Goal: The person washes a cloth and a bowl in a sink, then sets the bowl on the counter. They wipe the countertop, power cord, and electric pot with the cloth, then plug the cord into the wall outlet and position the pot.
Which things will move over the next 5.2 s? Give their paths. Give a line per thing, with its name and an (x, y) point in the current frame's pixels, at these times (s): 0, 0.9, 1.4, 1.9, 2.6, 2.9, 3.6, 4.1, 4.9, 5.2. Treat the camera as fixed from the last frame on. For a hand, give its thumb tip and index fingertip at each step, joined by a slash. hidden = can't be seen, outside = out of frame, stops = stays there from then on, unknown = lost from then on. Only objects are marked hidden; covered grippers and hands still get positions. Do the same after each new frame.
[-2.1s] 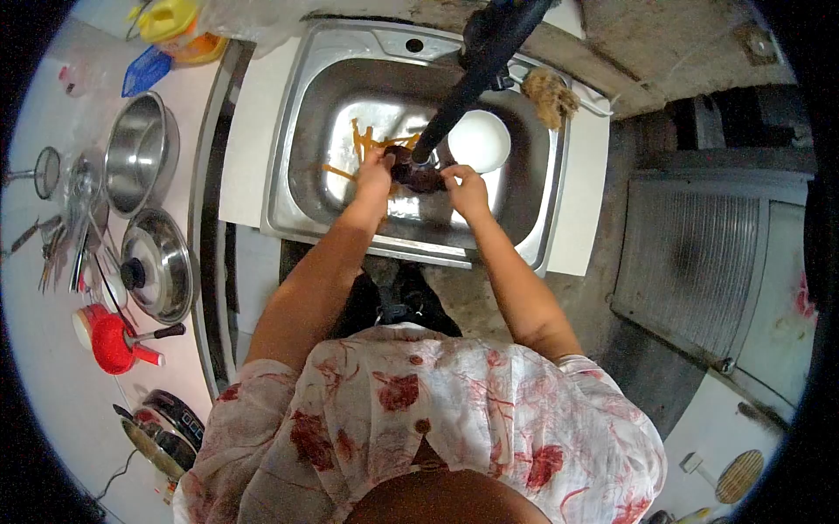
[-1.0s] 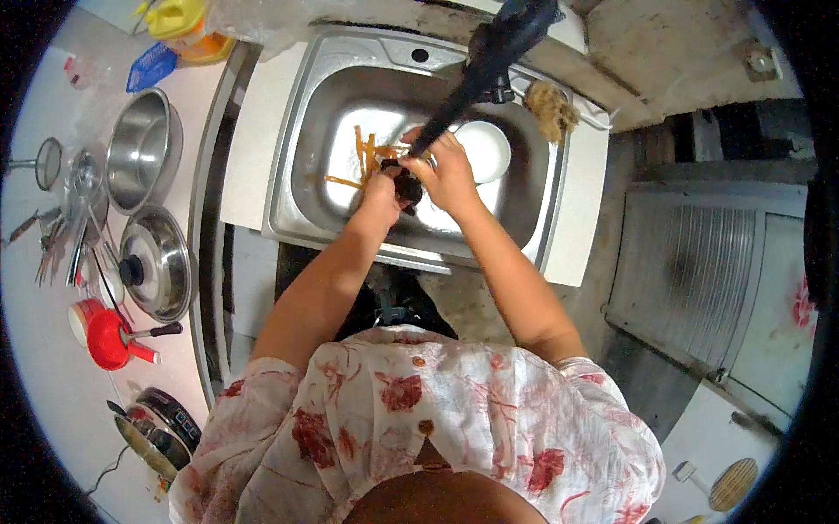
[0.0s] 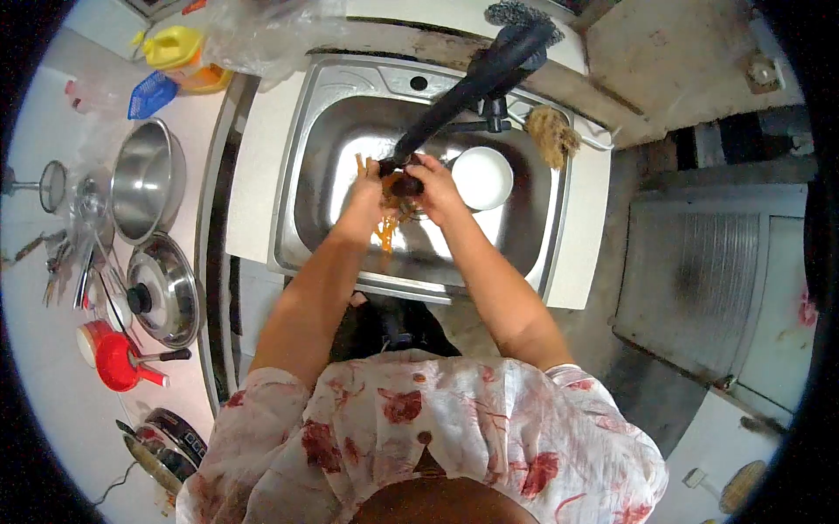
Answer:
dark brown cloth: (405, 182) (392, 159) (399, 192) (394, 200) (388, 189) (402, 182) (382, 173) (388, 180) (395, 189) (409, 200)
left hand: (376, 165)/(392, 170) (370, 165)/(380, 171) (388, 155)/(400, 158) (389, 165)/(391, 159) (377, 164)/(389, 166) (390, 160)/(396, 156) (378, 160)/(393, 166) (420, 198)/(430, 191) (376, 163)/(396, 166) (398, 164)/(409, 165)
right hand: (408, 166)/(406, 157) (390, 180)/(389, 169) (409, 164)/(399, 171) (391, 160)/(399, 169) (386, 209)/(389, 198) (421, 170)/(413, 178) (385, 165)/(394, 175) (432, 162)/(416, 168) (403, 159)/(399, 163) (404, 143)/(409, 150)

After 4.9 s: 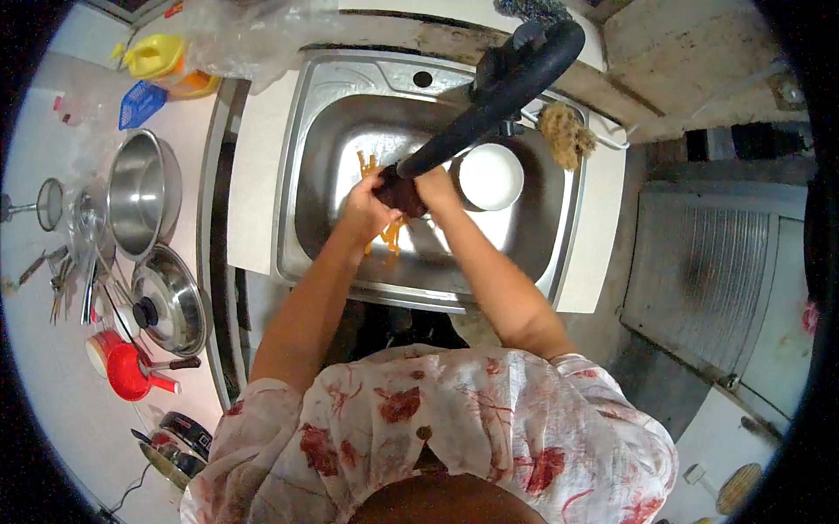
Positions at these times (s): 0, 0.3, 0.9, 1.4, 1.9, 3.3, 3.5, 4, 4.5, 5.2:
dark brown cloth: (400, 194) (414, 205) (396, 180) (399, 183) (413, 196) (397, 185) (395, 175) (392, 178) (426, 192) (412, 202)
left hand: (379, 168)/(400, 170) (402, 167)/(414, 167) (384, 191)/(385, 173) (371, 170)/(368, 158) (405, 207)/(407, 194) (391, 171)/(395, 157) (397, 171)/(399, 159) (364, 145)/(368, 137) (396, 184)/(395, 163) (410, 182)/(412, 178)
right hand: (407, 162)/(403, 165) (408, 145)/(413, 151) (412, 165)/(411, 151) (429, 195)/(429, 187) (414, 169)/(410, 164) (420, 172)/(419, 170) (406, 184)/(409, 182) (418, 192)/(423, 188) (451, 164)/(443, 166) (409, 150)/(412, 160)

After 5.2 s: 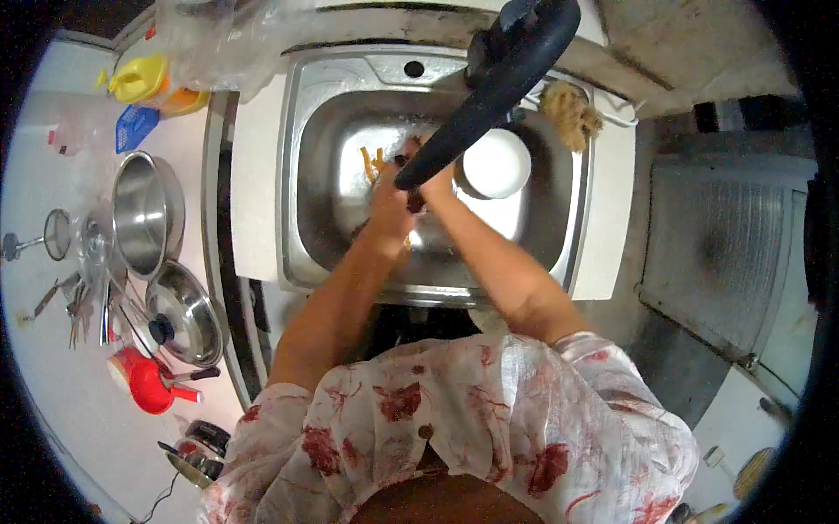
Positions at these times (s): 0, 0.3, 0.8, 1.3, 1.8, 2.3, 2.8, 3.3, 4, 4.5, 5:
dark brown cloth: (414, 198) (416, 197) (403, 184) (409, 194) (415, 204) (405, 184) (406, 201) (415, 194) (396, 182) (410, 196) (408, 214)
left hand: (410, 177)/(413, 172) (399, 167)/(410, 172) (387, 173)/(398, 173) (387, 169)/(405, 168) (395, 168)/(407, 168) (372, 169)/(394, 174) (390, 163)/(405, 168) (394, 175)/(405, 173) (365, 172)/(378, 169) (387, 176)/(400, 168) (398, 181)/(407, 175)
right hand: (406, 144)/(411, 154) (411, 145)/(410, 147) (398, 155)/(407, 155) (414, 165)/(408, 168) (412, 169)/(419, 172) (410, 156)/(407, 165) (420, 170)/(404, 176) (444, 170)/(433, 178) (436, 168)/(430, 170) (425, 159)/(405, 167) (406, 169)/(409, 171)

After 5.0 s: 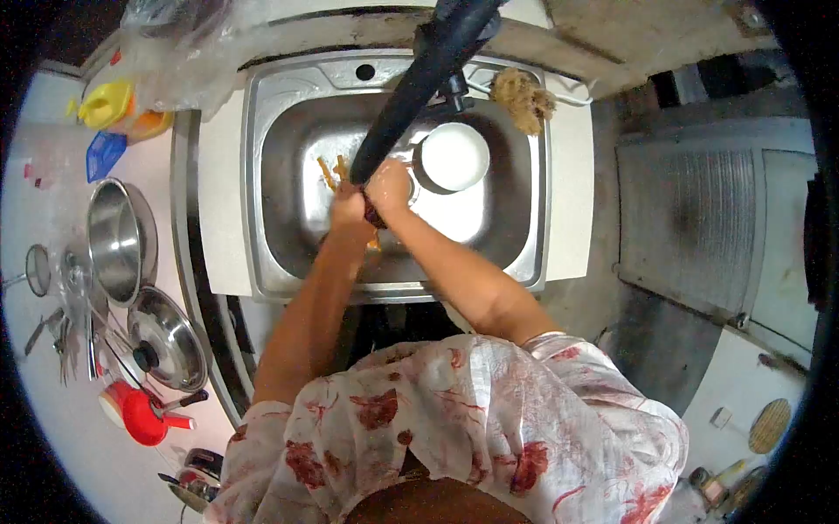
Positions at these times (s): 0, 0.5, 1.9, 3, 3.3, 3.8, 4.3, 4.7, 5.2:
dark brown cloth: (372, 214) (372, 201) (369, 175) (380, 195) (387, 204) (559, 213) stops
orange bowl with white interior: (454, 156) (454, 156) (454, 156) (454, 156) (454, 156) (454, 156) (455, 154) (378, 181) (357, 188)
left hand: (359, 182)/(368, 176) (342, 173)/(367, 171) (336, 152)/(355, 152) (363, 171)/(367, 170) (382, 178)/(394, 177) (369, 159)/(373, 161) (355, 188)/(366, 187) (366, 197)/(344, 171) (345, 217)/(331, 180)
right hand: (365, 169)/(369, 170) (402, 173)/(388, 183) (356, 153)/(350, 151) (386, 161)/(380, 173) (397, 183)/(397, 188) (583, 209)/(585, 202) (453, 188)/(450, 184) (373, 232)/(367, 222) (380, 223)/(372, 206)

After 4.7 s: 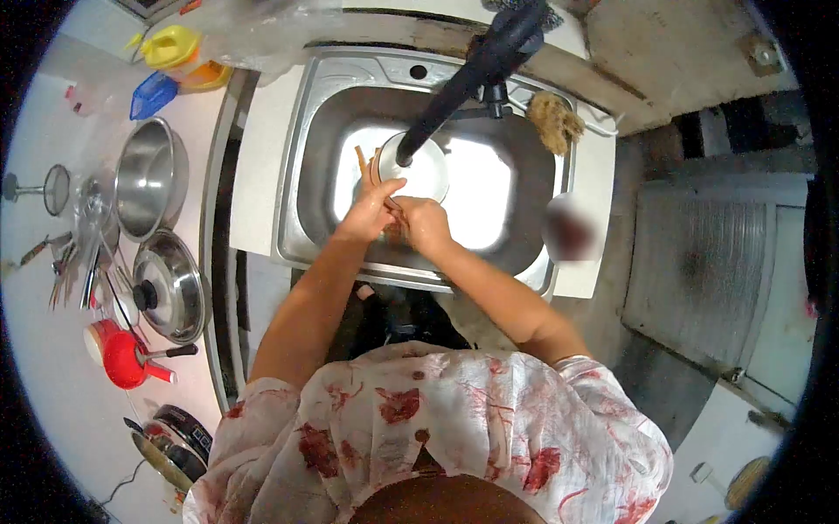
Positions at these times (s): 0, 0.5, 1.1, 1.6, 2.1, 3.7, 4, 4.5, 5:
orange bowl with white interior: (413, 170) (393, 172) (396, 167) (398, 176) (405, 186) (400, 191) (411, 196) (423, 191) (430, 189)
left hand: (401, 180)/(383, 156) (378, 195)/(370, 161) (379, 182)/(365, 152) (384, 191)/(365, 170) (399, 168)/(395, 186) (406, 206)/(407, 190) (402, 210)/(409, 183) (418, 191)/(403, 164) (411, 168)/(423, 166)
right hand: (399, 217)/(395, 207) (408, 209)/(404, 191) (403, 205)/(403, 193) (393, 209)/(390, 209) (406, 193)/(405, 180) (385, 187)/(391, 176) (423, 150)/(407, 160) (457, 161)/(444, 173) (469, 161)/(450, 162)

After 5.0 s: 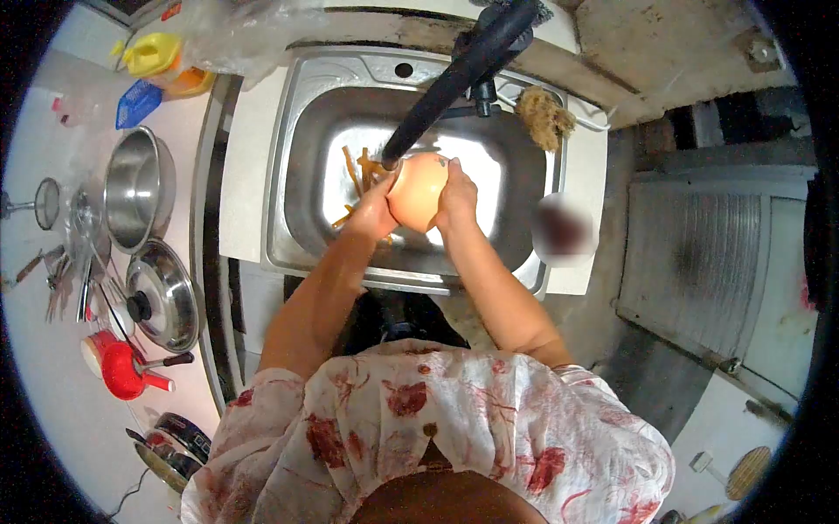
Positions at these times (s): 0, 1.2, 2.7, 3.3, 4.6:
orange bowl with white interior: (418, 190) (400, 166) (388, 177) (395, 186) (483, 182)
left hand: (399, 170)/(411, 166) (371, 179)/(358, 160) (371, 194)/(360, 159) (376, 198)/(374, 169) (467, 185)/(475, 162)
right hand: (458, 161)/(439, 162) (382, 213)/(382, 204) (388, 216)/(390, 196) (404, 209)/(402, 205) (511, 206)/(517, 176)

